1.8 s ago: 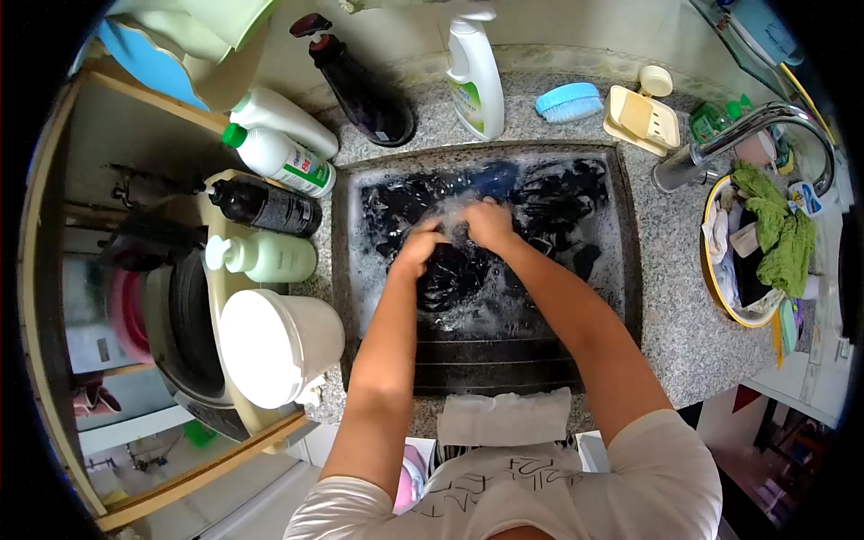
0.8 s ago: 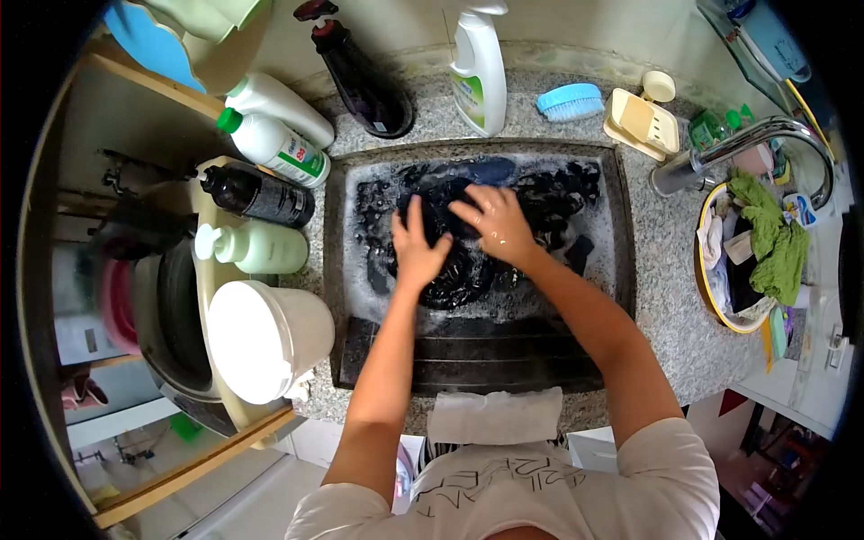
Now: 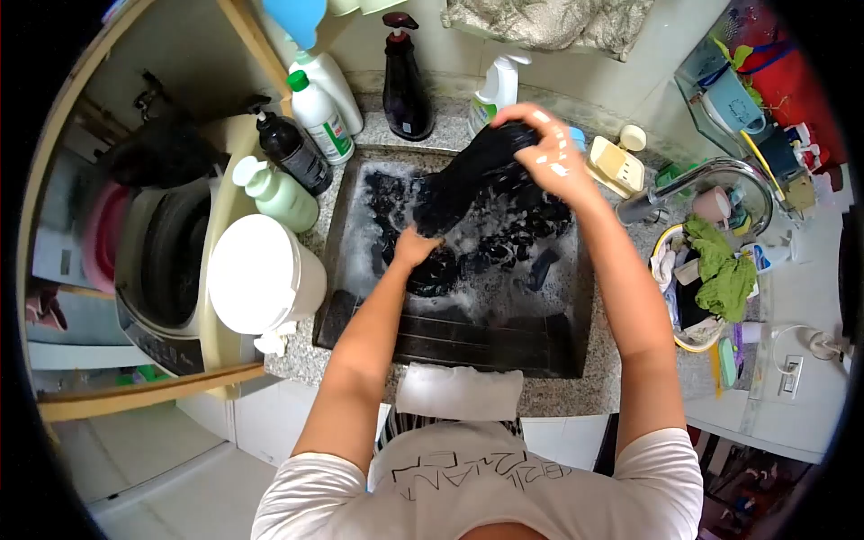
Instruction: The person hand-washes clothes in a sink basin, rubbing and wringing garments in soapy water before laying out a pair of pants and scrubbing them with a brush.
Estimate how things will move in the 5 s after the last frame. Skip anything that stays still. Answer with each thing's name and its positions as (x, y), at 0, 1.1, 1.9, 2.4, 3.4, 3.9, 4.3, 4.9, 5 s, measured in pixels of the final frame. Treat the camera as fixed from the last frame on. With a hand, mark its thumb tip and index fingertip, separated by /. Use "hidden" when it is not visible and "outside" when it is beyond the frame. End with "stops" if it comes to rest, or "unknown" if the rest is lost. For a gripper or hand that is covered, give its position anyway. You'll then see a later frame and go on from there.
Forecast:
plain black garment: (462, 186) (462, 203) (446, 253) (446, 200) (452, 203) (420, 293) (484, 242) (473, 282) (476, 298)
left hand: (441, 243)/(429, 223) (458, 142)/(460, 91) (425, 244)/(424, 225) (436, 177)/(431, 157) (401, 237)/(391, 221) (420, 283)/(443, 266) (429, 215)/(447, 198) (444, 252)/(458, 237) (457, 275)/(469, 265)
right hand: (524, 152)/(501, 125) (490, 137)/(479, 83) (446, 237)/(443, 215) (454, 178)/(450, 152) (483, 175)/(468, 126) (417, 327)/(391, 305) (505, 221)/(495, 206) (475, 264)/(460, 263) (471, 278)/(458, 271)

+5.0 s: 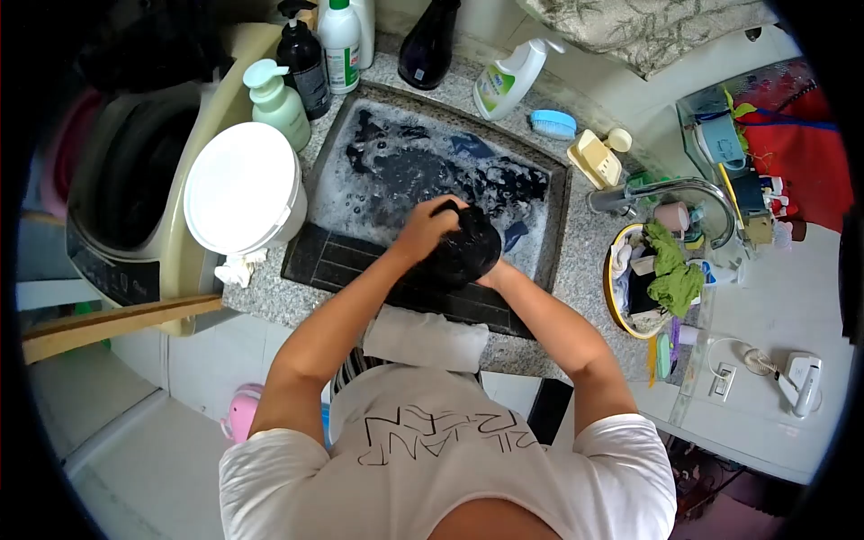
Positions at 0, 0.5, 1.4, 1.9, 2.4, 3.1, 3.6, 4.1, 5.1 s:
plain black garment: (462, 247) (458, 275) (119, 102) hidden hidden hidden hidden hidden hidden
black garment with white pattern: (510, 184) (510, 184) (510, 184) (510, 184) (502, 187) (441, 209) (461, 213) (444, 223) (488, 188)
left hand: (453, 220)/(464, 214) (475, 277)/(471, 265) (48, 226)/(52, 219) (241, 173)/(218, 139) (403, 247)/(408, 233) (407, 244)/(407, 197) (456, 184)/(441, 181) (445, 196)/(437, 189) (413, 202)/(397, 194)
right hand: (457, 228)/(443, 219) (439, 258)/(427, 257) (181, 15)/(201, 1) (389, 173)/(386, 163) (477, 210)/(491, 187) (439, 204)/(441, 193) (495, 182)/(503, 172) (473, 169)/(468, 176) (588, 125)/(589, 121)

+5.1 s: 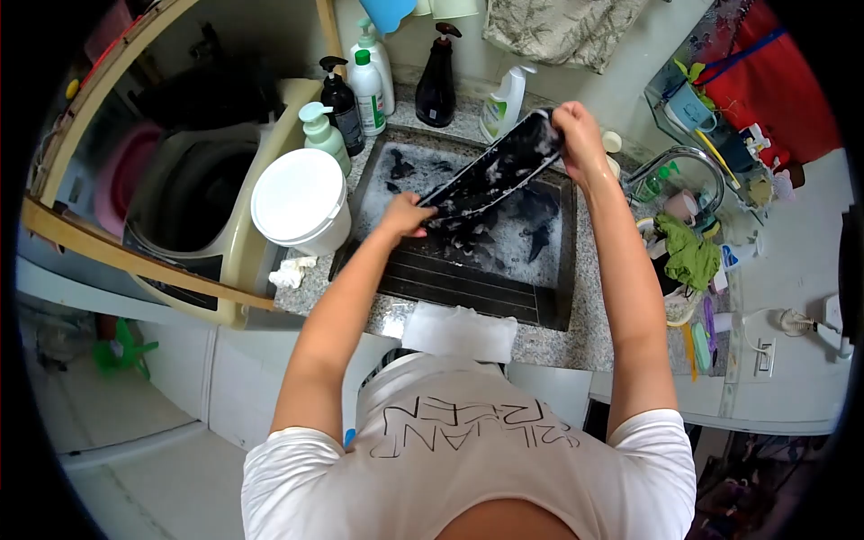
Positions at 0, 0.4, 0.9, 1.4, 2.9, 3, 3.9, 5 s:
black garment with white pattern: (489, 178) (471, 199) (472, 204) (474, 193) hidden hidden (476, 166) (445, 181)
left hand: (437, 209)/(424, 206) (403, 162)/(409, 159) (406, 212)/(406, 189) (392, 165)/(410, 153) unknown
right hand: (552, 114)/(553, 112) (528, 178)/(536, 177) (548, 150)/(540, 149) (568, 144)/(569, 144) unknown

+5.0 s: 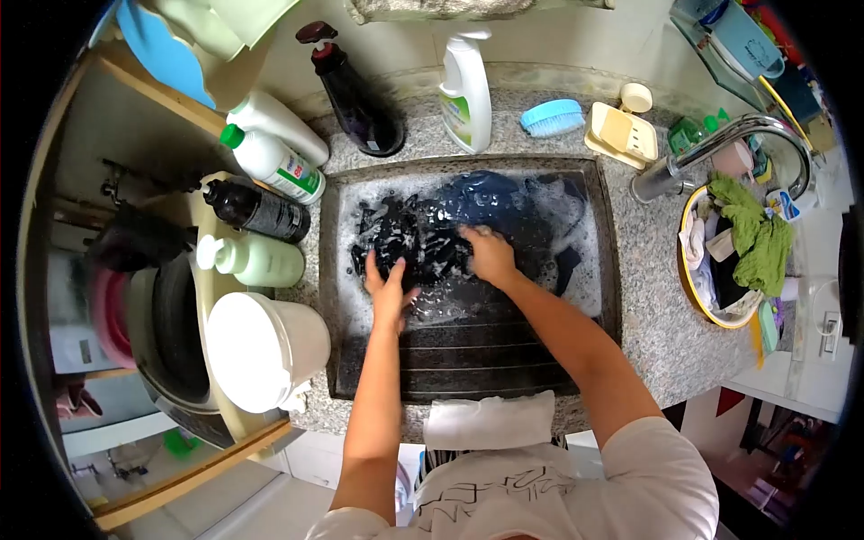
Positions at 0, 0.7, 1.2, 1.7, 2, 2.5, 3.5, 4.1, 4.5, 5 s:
black garment with white pattern: (419, 243) (431, 259) (412, 248) (414, 265) (428, 262) (414, 250) (419, 249) (427, 272) (442, 267) (424, 260)
left hand: (404, 258)/(379, 250) (415, 258)/(423, 258) (401, 270)/(365, 251) (391, 266)/(404, 260) (402, 270)/(400, 258) (406, 267)/(385, 250) (421, 274)/(402, 249) (401, 257)/(407, 240) (415, 261)/(416, 252) (416, 261)/(395, 249)
right hand: (471, 260)/(455, 234) (476, 246)/(470, 232) (464, 267)/(439, 249) (397, 298)/(395, 281) (475, 259)/(467, 232) (457, 259)/(445, 237) (454, 264)/(434, 258) (401, 331)/(383, 326) (459, 249)/(450, 239) (449, 251)/(434, 247)

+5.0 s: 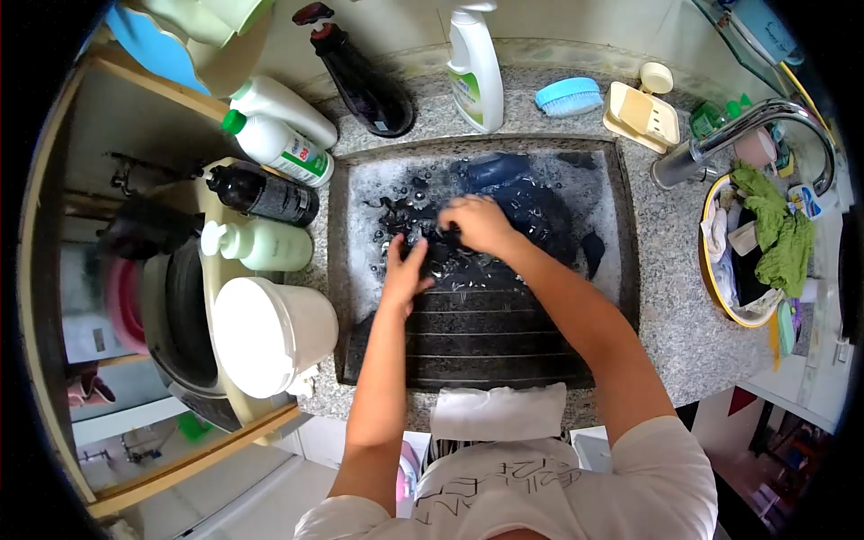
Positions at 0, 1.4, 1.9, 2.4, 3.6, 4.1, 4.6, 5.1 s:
black garment with white pattern: (435, 243) (435, 264) (456, 253) (453, 244) (442, 250) (437, 269) (486, 250) (523, 311)
left hand: (426, 244)/(405, 232) (417, 228)/(449, 226) (425, 241)/(446, 237) (431, 254)/(425, 236) (417, 260)/(406, 240) (427, 260)/(428, 233) (447, 228)/(461, 222) (525, 331)/(527, 310)
right hand: (462, 234)/(446, 230) (440, 284)/(423, 284) (457, 233)/(456, 214) (481, 229)/(466, 222) (487, 241)/(474, 239) (424, 341)/(405, 347) (505, 208)/(484, 210) (485, 259)/(476, 270)

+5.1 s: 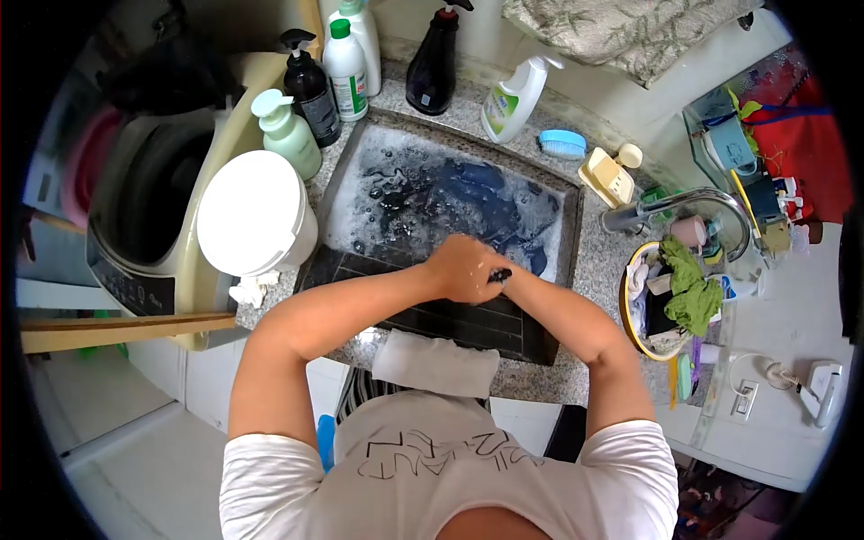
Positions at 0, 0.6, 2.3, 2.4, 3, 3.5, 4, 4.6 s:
black garment with white pattern: (489, 274) (431, 217) hidden hidden hidden hidden hidden hidden
black pants: hidden hidden (393, 210) (400, 215) (442, 234) (449, 262) (446, 252) (450, 262)
left hand: (495, 282)/(498, 267) (367, 203)/(395, 184) (404, 222)/(409, 213) (401, 212)/(412, 211) (388, 227)/(386, 241) (411, 231)/(403, 234) (422, 254)/(431, 240) (390, 213)/(388, 198)
right hand: (466, 229)/(452, 238) (494, 209)/(458, 202) (374, 240)/(385, 224) (399, 212)/(413, 202) (501, 241)/(500, 237) (503, 267)/(509, 263) (476, 253)/(477, 243) (508, 265)/(502, 238)

